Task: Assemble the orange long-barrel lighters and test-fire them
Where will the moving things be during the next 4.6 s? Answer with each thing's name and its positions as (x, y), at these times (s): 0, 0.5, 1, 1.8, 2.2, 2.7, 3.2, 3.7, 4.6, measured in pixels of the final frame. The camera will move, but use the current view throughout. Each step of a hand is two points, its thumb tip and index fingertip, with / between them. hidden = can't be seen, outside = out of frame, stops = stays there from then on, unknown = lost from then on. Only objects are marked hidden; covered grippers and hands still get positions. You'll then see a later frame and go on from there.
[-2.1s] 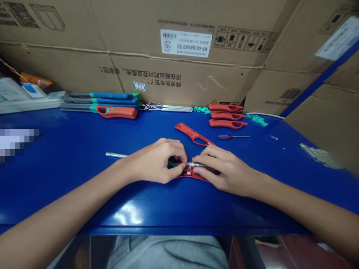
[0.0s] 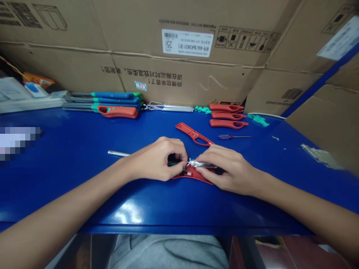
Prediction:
left hand: (182, 164)/(185, 169) (183, 164)/(186, 169) (183, 164)/(187, 170) (188, 163)/(193, 168) (190, 162)/(193, 169) (190, 162)/(193, 171) (192, 161)/(194, 167) (189, 185)/(188, 168) (193, 179)/(186, 167)
right hand: (200, 169)/(196, 166) (199, 170)/(195, 167) (199, 170)/(195, 167) (199, 173)/(197, 164) (201, 170)/(199, 171) (201, 172)/(199, 171) (205, 173)/(201, 173) (205, 174)/(200, 174) (208, 172)/(205, 172)

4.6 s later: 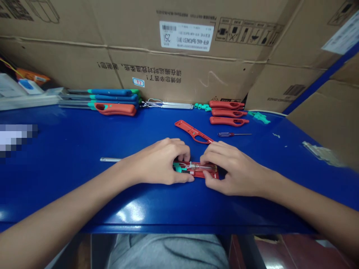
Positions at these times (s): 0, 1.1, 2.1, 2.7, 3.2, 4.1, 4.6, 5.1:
clear lighter gas tank: (201, 167) (207, 163) (208, 165) (209, 167) (206, 163) (202, 166) (205, 165) (206, 167)
left hand: (192, 178)/(185, 165) (196, 169)/(187, 162) (199, 167)/(195, 167) (200, 169)/(191, 173) (194, 166)/(192, 174) (196, 170)/(194, 174) (195, 169)/(193, 175) (197, 171)/(193, 170)
right hand: (207, 170)/(205, 170) (205, 165)/(201, 165) (207, 168)/(199, 167) (206, 172)/(195, 168) (207, 171)/(204, 165) (210, 168)/(213, 176) (208, 168)/(206, 169) (209, 170)/(207, 169)

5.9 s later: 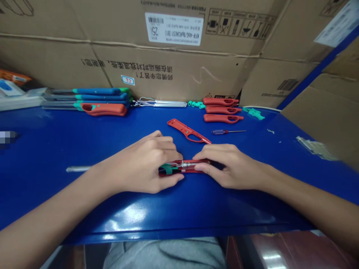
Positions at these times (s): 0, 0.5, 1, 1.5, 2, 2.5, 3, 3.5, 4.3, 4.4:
left hand: (183, 176)/(181, 169) (180, 174)/(183, 167) (178, 170)/(182, 172) (177, 169)/(180, 167) (179, 166)/(181, 170) (181, 175)/(182, 171) (180, 172)/(182, 172) (181, 174)/(181, 173) stops

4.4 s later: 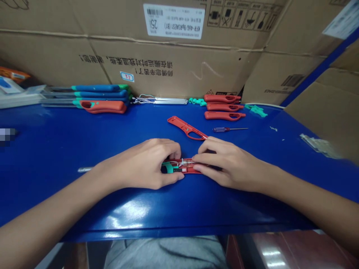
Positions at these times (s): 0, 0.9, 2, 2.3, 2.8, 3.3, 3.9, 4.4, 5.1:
left hand: (181, 174)/(176, 164) (180, 163)/(178, 164) (175, 166)/(180, 164) (180, 161)/(181, 164) (181, 163)/(182, 166) (181, 175)/(181, 168) (180, 173)/(178, 165) (180, 170)/(180, 162) (186, 168)/(185, 163)
right hand: (197, 167)/(193, 166) (197, 166)/(195, 169) (199, 163)/(193, 161) (199, 161)/(195, 161) (195, 165)/(193, 164) (195, 167)/(192, 165) (200, 183)/(194, 169) (201, 160)/(195, 162) (202, 167)/(203, 162)

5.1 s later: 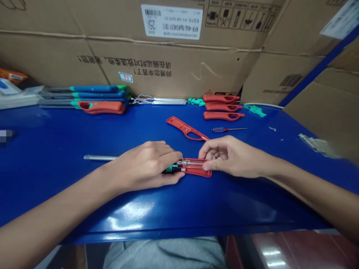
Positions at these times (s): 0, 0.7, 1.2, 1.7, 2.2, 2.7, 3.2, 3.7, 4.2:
open orange lighter body with long metal barrel: (175, 168) (176, 166) (175, 164) (171, 159) (170, 158) (169, 160) stops
left hand: (184, 170)/(183, 165) (184, 169)/(186, 164) (183, 168)/(183, 166) (185, 164)/(182, 164) (183, 163)/(182, 162) (175, 168)/(179, 163) (177, 167)/(180, 158) (177, 163)/(180, 162) (178, 163)/(179, 163)
right hand: (200, 168)/(201, 163) (198, 168)/(201, 163) (200, 166)/(201, 163) (199, 170)/(194, 165) (198, 171)/(194, 165) (198, 163)/(197, 159) stops

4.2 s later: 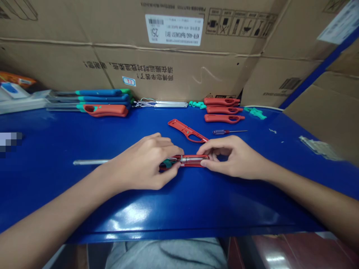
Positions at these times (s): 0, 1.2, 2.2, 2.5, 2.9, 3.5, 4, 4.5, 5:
open orange lighter body with long metal barrel: (172, 162) (174, 160) (177, 163) (176, 163) (177, 162) (175, 162) (175, 153) (177, 155) (174, 153)
clear lighter gas tank: (193, 159) (195, 157) (194, 158) (194, 158) (196, 157) (195, 157) (196, 151) (194, 151) (193, 152)
orange lighter casing half: (187, 131) (187, 131) (187, 131) (187, 131) (187, 131) (188, 132) (224, 120) (213, 151) (214, 151)
left hand: (180, 164)/(181, 164) (185, 159)/(185, 161) (187, 168)/(189, 165) (187, 167)/(190, 163) (187, 167)/(190, 162) (181, 172)/(181, 161) (186, 159)/(185, 146) (190, 164)/(193, 156) (188, 156)/(188, 143)
right hand: (201, 163)/(197, 160) (209, 138)/(204, 140) (205, 170)/(203, 165) (205, 169)/(203, 165) (215, 138)/(212, 141) (207, 142)/(205, 140) (229, 124)/(227, 115) (204, 157)/(192, 147) (207, 157)/(193, 142)

